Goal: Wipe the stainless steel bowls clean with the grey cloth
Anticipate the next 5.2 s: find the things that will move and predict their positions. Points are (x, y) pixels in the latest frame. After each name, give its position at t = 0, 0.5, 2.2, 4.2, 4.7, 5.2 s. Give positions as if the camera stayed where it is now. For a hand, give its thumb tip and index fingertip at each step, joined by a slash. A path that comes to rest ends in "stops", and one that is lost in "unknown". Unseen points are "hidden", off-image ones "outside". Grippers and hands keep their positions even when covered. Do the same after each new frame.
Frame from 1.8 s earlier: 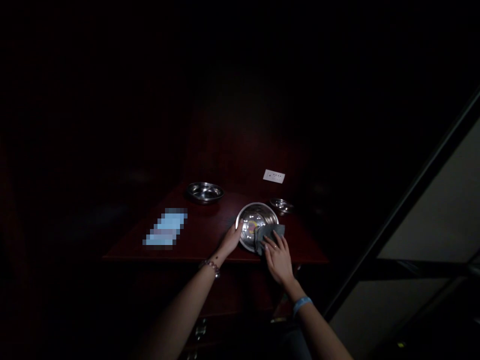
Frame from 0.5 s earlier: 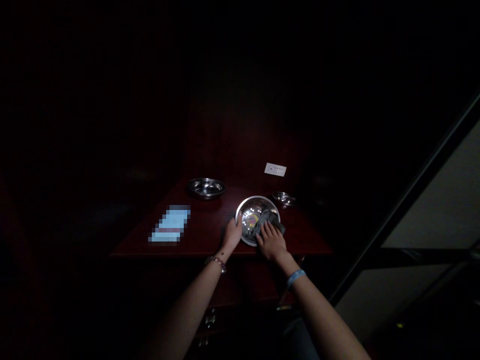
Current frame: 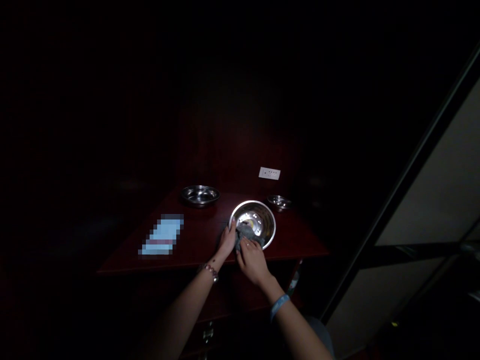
grey cloth: (247, 235) (253, 232) (237, 216) (250, 239) (257, 242) (257, 242)
steel bowl with yellow sticker: (252, 225) (257, 217) (247, 230) (238, 200) (264, 211) (259, 220)
left hand: (234, 220)/(237, 225) (225, 216)/(236, 216) (226, 220)/(230, 224) (231, 194)/(230, 199) (276, 220)/(271, 220) (270, 234)/(266, 238)
right hand: (239, 251)/(237, 239) (252, 243)/(245, 237) (226, 225)/(227, 217) (255, 229)/(250, 227) unknown

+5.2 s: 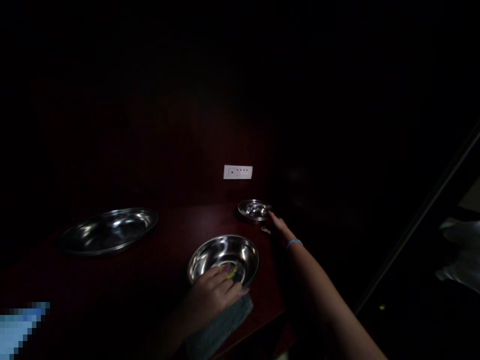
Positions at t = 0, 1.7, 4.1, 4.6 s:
steel bowl with yellow sticker: (223, 264) (231, 267) (253, 212) (254, 214)
small steel bowl: (254, 210) (236, 256) (254, 207) (254, 209)
left hand: (244, 289)/(238, 295) (211, 236)/(220, 242) (234, 275)/(241, 263) (235, 275)/(241, 263)
right hand: (268, 211)/(268, 218) (256, 257)/(252, 270) (259, 212)/(261, 216) unknown

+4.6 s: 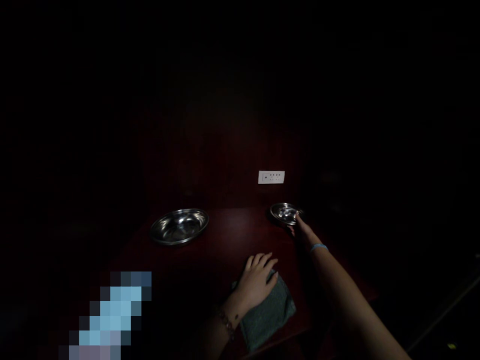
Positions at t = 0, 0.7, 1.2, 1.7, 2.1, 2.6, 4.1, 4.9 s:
grey cloth: (267, 312) (267, 312) (267, 312) (267, 312) (267, 312) (267, 312) (310, 317) (248, 297)
wide shallow steel bowl: (180, 226) (180, 226) (180, 226) (180, 226) (180, 227) (192, 205) (248, 272) (251, 291)
left hand: (275, 274)/(279, 263) (218, 230)/(215, 222) unknown

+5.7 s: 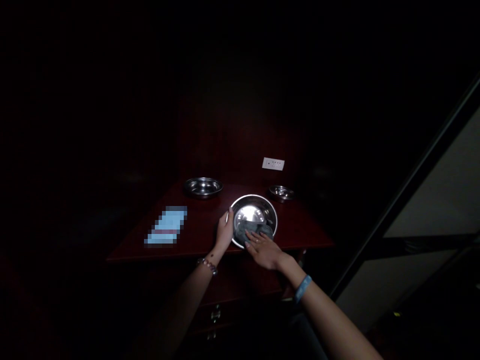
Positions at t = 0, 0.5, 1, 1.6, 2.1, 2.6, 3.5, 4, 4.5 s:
grey cloth: (252, 232) (255, 216) (253, 218) (260, 215) (260, 233) (257, 211) (249, 241) (256, 234) (257, 225)
right hand: (245, 247)/(242, 242) (244, 226)/(245, 214) (242, 228)/(241, 217) (250, 222)/(251, 212) (254, 245)/(253, 242) (253, 226)/(247, 212) (240, 244)/(234, 242) (269, 236)/(265, 235) (262, 222)/(261, 217)

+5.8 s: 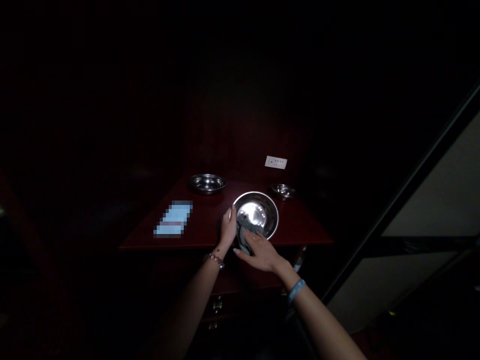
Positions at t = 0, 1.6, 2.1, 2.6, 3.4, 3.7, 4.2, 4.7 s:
grey cloth: (248, 235) (284, 217) (280, 215) (269, 217) (272, 213) (269, 214) (264, 213) (272, 212)
wide shallow steel bowl: (254, 217) (252, 217) (253, 218) (252, 218) (261, 206) (266, 202) (257, 201) (261, 203)
left hand: (235, 206)/(241, 211) (233, 206)/(239, 210) (233, 206)/(240, 209) (233, 206)/(240, 210) (247, 213)/(236, 201) (256, 213)/(251, 202) (242, 206)/(244, 195) (245, 200)/(242, 189)
right hand: (236, 253)/(238, 232) (292, 216)/(285, 216) (272, 223)/(274, 212) (272, 219)/(276, 215) (266, 214)/(265, 212) (262, 214)/(261, 212) (257, 211)/(256, 215) (267, 211)/(266, 211)

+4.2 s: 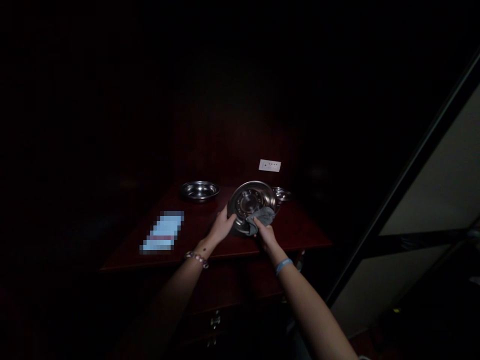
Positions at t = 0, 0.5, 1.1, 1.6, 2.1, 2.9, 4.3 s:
grey cloth: (260, 219) (268, 218) (274, 217) (269, 219) (272, 213) (274, 215) (265, 219)
wide shallow steel bowl: (252, 207) (257, 209) (267, 206) (267, 206) (253, 208) (261, 204) (254, 204)
left hand: (237, 213)/(238, 202) (240, 207)/(236, 195) (262, 222)/(261, 215) (252, 216)/(254, 208) (239, 210)/(241, 201) (255, 215)/(253, 209) (241, 212)/(242, 210)
right hand: (253, 218)/(252, 221) (264, 217)/(263, 216) (268, 217)/(266, 218) (268, 217)/(267, 216) (265, 215)/(263, 220) (270, 216)/(267, 220) (263, 218)/(261, 220)

